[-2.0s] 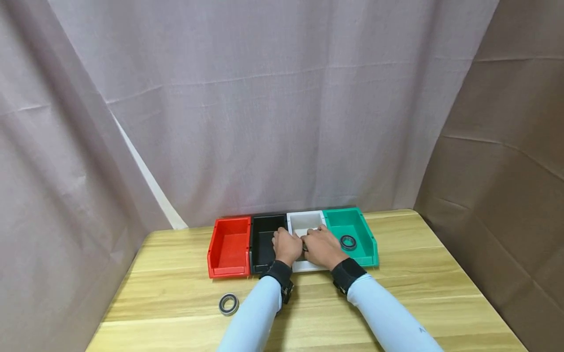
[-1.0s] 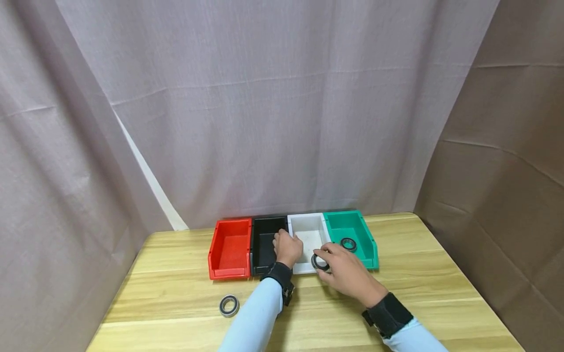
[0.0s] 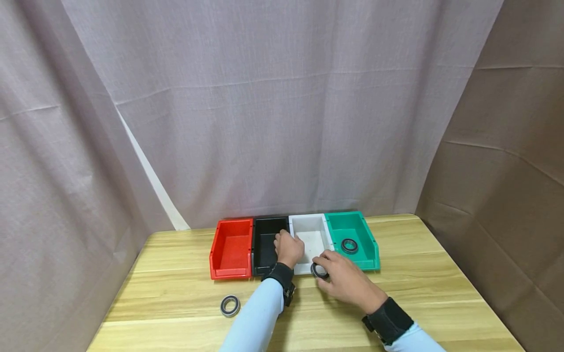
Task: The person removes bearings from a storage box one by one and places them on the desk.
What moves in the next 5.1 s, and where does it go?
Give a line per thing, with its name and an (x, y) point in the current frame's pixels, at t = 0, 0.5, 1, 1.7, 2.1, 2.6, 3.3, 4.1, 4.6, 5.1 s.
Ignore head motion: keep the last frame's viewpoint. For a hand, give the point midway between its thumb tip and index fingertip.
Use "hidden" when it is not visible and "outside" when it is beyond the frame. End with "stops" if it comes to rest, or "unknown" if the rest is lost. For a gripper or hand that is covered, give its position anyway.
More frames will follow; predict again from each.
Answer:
black and silver ball bearing: (320, 270) (318, 289) (317, 296) stops
left hand: (301, 233) (300, 233) (300, 233) (300, 233) (300, 233) (300, 234) (302, 237) (295, 268) (308, 268) (323, 260)
right hand: (324, 269) (321, 287) (322, 298) (324, 300) (325, 300) (324, 300) (343, 266) (383, 262) (380, 264) (381, 266)

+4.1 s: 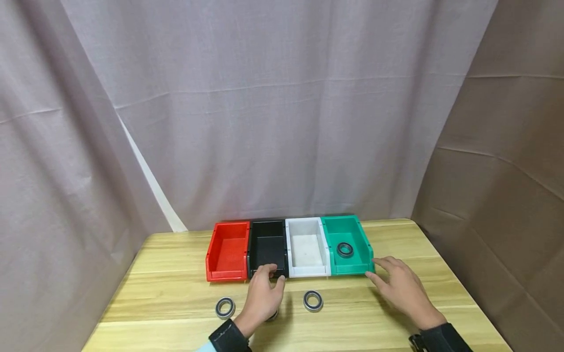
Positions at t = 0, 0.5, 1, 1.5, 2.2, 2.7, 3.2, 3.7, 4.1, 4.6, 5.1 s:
left hand: (290, 270) (302, 271) (317, 263) (336, 247) (335, 238) stops
right hand: (378, 265) (375, 268) (375, 270) (374, 269) (373, 267) (372, 268) (357, 255) (351, 245) stops

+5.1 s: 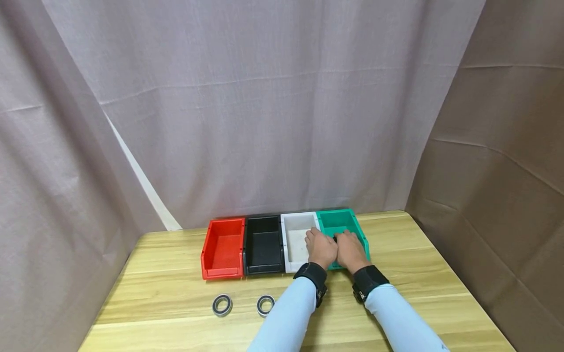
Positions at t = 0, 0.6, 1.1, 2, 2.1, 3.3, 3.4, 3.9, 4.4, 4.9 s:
black and silver ball bearing: (337, 240) (337, 239) (337, 239) (346, 249) (346, 253) (347, 278) (347, 281) (348, 289) stops
right hand: (343, 240) (344, 239) (343, 239) (351, 244) (352, 249) (351, 275) (351, 278) (352, 289) stops

